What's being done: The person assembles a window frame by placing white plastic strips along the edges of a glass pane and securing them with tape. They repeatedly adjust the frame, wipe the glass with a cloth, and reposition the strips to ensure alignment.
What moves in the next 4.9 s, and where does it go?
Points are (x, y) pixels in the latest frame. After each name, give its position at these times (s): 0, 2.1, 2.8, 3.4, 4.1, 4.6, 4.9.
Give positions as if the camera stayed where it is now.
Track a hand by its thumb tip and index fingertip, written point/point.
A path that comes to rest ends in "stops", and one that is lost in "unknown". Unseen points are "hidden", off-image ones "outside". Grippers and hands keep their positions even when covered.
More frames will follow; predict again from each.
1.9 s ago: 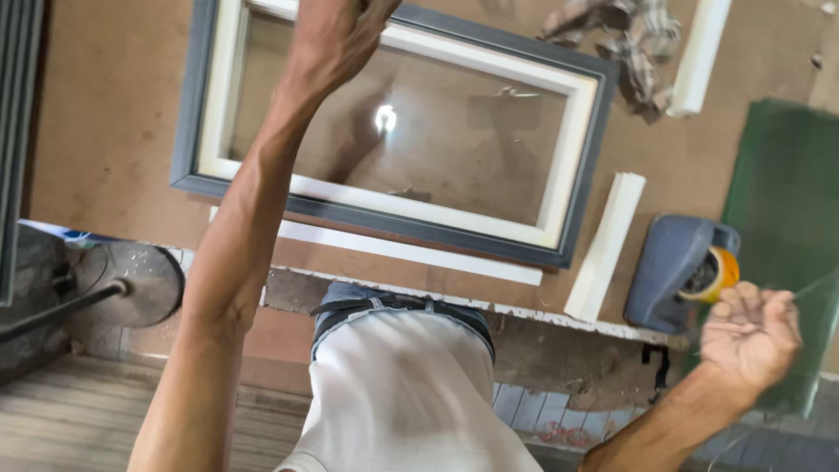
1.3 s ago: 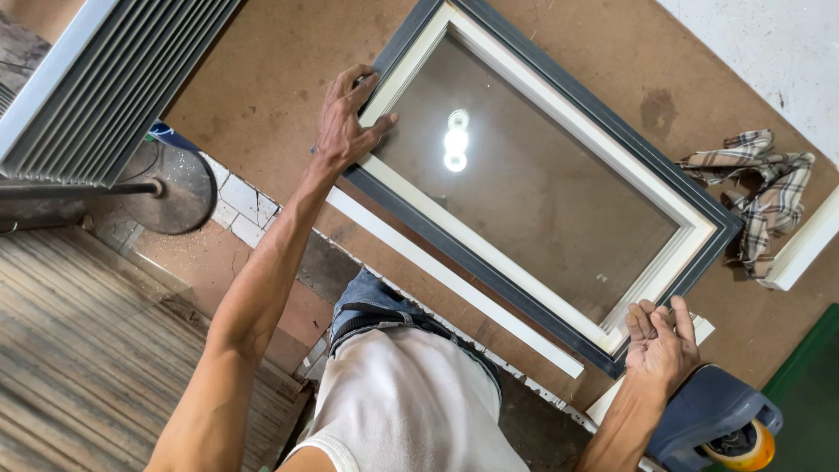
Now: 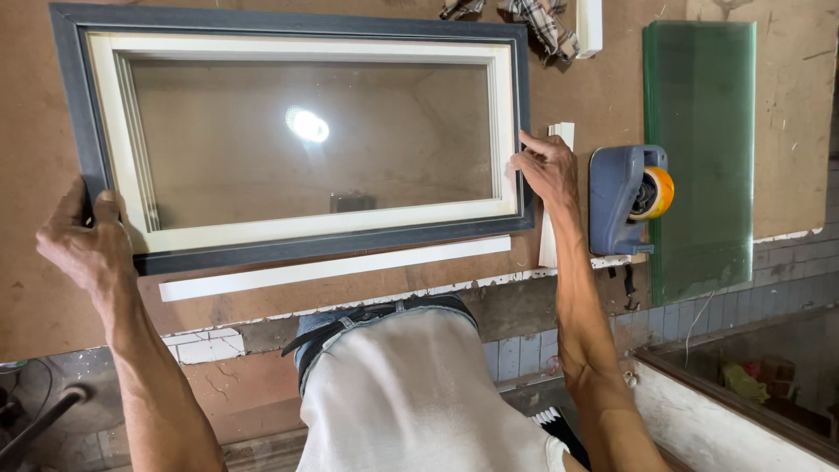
plaid cloth: (531, 20) hidden (224, 83) (246, 233) hidden hidden hidden
long white plastic strip: (338, 267) (338, 267) (338, 267) (338, 267) (338, 267) (338, 267) (321, 277)
left hand: (98, 208)/(83, 179) (129, 202)/(81, 192) (100, 207)/(73, 193) (69, 216)/(56, 200) (60, 235)/(59, 232) (79, 241)/(86, 240) (288, 297)/(272, 279)

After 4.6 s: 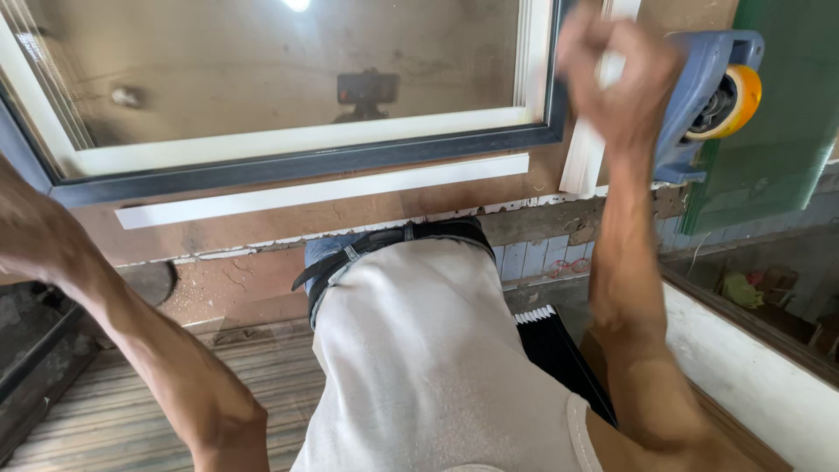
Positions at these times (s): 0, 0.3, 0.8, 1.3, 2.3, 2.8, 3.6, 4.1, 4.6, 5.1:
long white plastic strip: (328, 190) (319, 194) (311, 183) outside hidden hidden hidden hidden hidden outside
long white plastic strip: hidden hidden hidden (325, 162) (325, 162) (317, 179) (318, 181) (317, 178) (332, 203) (310, 137)
left hand: (15, 158)/(25, 155) (282, 222)/(263, 202) (260, 214)/(253, 212) outside (48, 7)/outside (300, 200)/(288, 180) (302, 201)/(290, 189) (298, 196)/(291, 187) (277, 210)/(277, 197) (176, 165)/(115, 132)
right hand: (538, 89)/(537, 83) (507, 188)/(515, 163) (514, 174)/(518, 169) outside outside (504, 172)/(510, 149) (502, 178)/(505, 166) (502, 172)/(505, 163) (536, 178)/(541, 168) (509, 127)/(512, 115)

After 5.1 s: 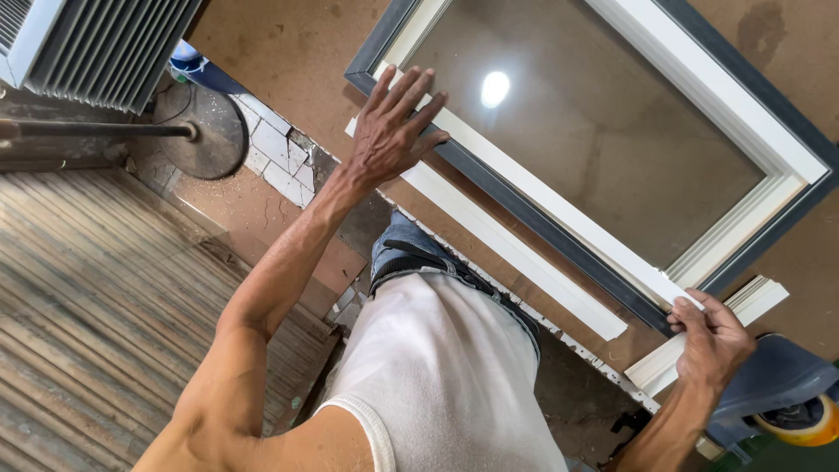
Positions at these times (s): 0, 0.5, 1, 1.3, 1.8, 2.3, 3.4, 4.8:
long white plastic strip: (537, 194) (525, 181) (505, 159) stops
short white plastic strip: (675, 354) (675, 354) (675, 354) (773, 336) (767, 336) (821, 328) (727, 231) (706, 207)
left hand: (450, 136)/(446, 91) (419, 112)/(414, 81) (458, 120)/(456, 89) (576, 195)/(579, 179) (640, 268)/(655, 258) (671, 252)/(691, 240) (754, 242)/(778, 190) (736, 336)/(763, 319)
right hand: (677, 306)/(684, 301) (699, 315)/(712, 312) (703, 356)/(728, 370) (702, 349)/(727, 365) (703, 360)/(719, 371) (738, 360)/(731, 358) (745, 361)/(748, 364) (737, 447)/(736, 441)

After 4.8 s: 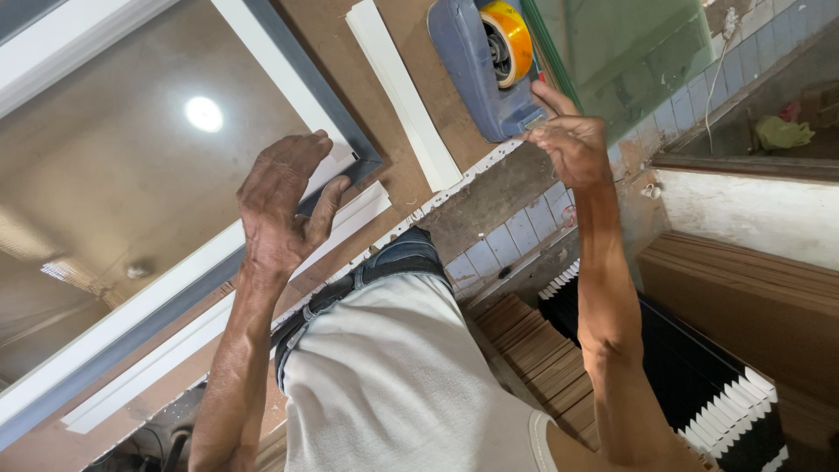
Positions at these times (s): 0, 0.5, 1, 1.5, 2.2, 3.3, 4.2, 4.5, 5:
piece of clear tape: hidden (544, 132) (291, 66) outside outside hidden hidden hidden hidden
piece of clear tape: hidden hidden hidden hidden hidden hidden hidden (515, 123) (531, 110)
left hand: (350, 178)/(331, 147) (358, 186)/(341, 153) (288, 63)/(288, 58) outside outside (237, 9)/outside (219, 56)/(165, 3) (332, 200)/(322, 187) (370, 249)/(361, 229)
right hand: (543, 135)/(537, 133) (539, 158)/(540, 150) (338, 44)/(291, 33) outside outside outside (512, 103)/(508, 100) (531, 114)/(517, 96) (532, 125)/(538, 91)

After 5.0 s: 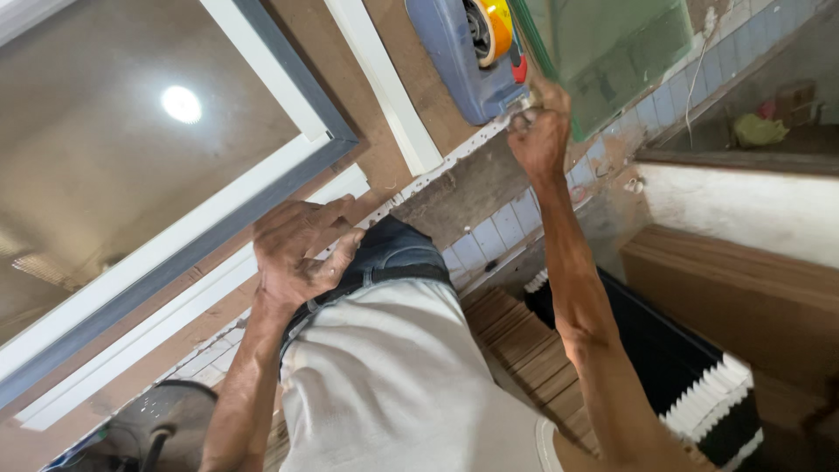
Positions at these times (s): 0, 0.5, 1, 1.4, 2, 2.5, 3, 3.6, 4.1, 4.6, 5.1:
piece of clear tape: (524, 105) (391, 171) (289, 149) (313, 127) (316, 132) hidden hidden hidden hidden hidden hidden
piece of clear tape: hidden hidden hidden hidden hidden hidden hidden (484, 71) (484, 103) (59, 177) outside
left hand: (363, 227)/(355, 207) (378, 186)/(373, 158) (277, 149)/(269, 141) (264, 138)/(277, 113) (271, 144)/(296, 127) (282, 142)/(287, 139) (305, 136)/(280, 116) (294, 149)/(262, 113) (316, 180)/(290, 142) (55, 215)/(14, 199) outside
right hand: (525, 119)/(531, 86) (410, 201)/(385, 178) (316, 165)/(307, 141) (340, 151)/(334, 138) (334, 161)/(327, 152) (380, 191)/(377, 163) (519, 69)/(519, 58) (495, 86)/(496, 82) (473, 122)/(471, 108) (101, 187)/(86, 158) outside

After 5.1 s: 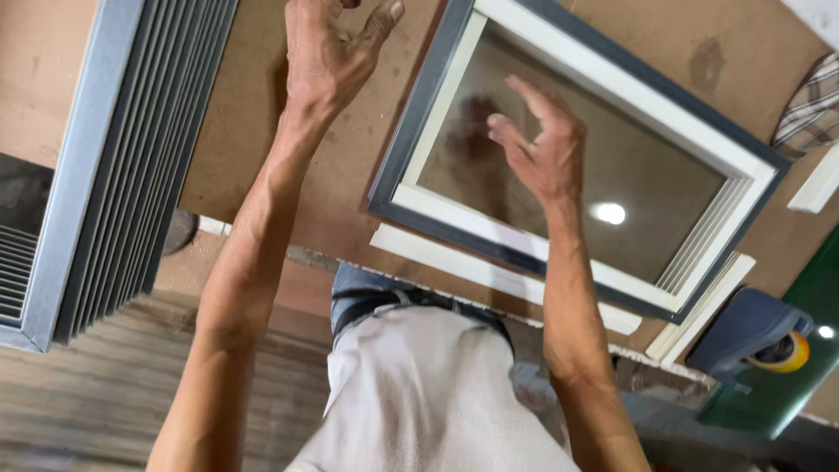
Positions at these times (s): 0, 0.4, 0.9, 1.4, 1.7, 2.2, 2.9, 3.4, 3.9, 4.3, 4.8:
short white plastic strip: (704, 309) (704, 309) (725, 315) (784, 301) (574, 162) (426, 86) (441, 78) (423, 61) stops
piece of clear tape: (553, 218) (412, 125) (539, 215) (546, 225) (436, 155) (328, 73) (424, 24) outside outside outside hidden
left hand: (398, 9)/outside (412, 154)/(394, 126) (528, 251)/(515, 218) (531, 257)/(528, 231) (433, 199)/(413, 159) (337, 122)/(313, 84) (419, 59)/(408, 26) outside outside outside outside
right hand: (491, 115)/(511, 74) (582, 337)/(587, 329) (703, 349)/(713, 358) (754, 359)/(756, 355) (554, 237)/(560, 224) (419, 159)/(434, 128) (427, 130)/(451, 85) (435, 85)/(452, 27) (435, 81)/(451, 23) (435, 84)/(459, 16) (430, 97)/outside

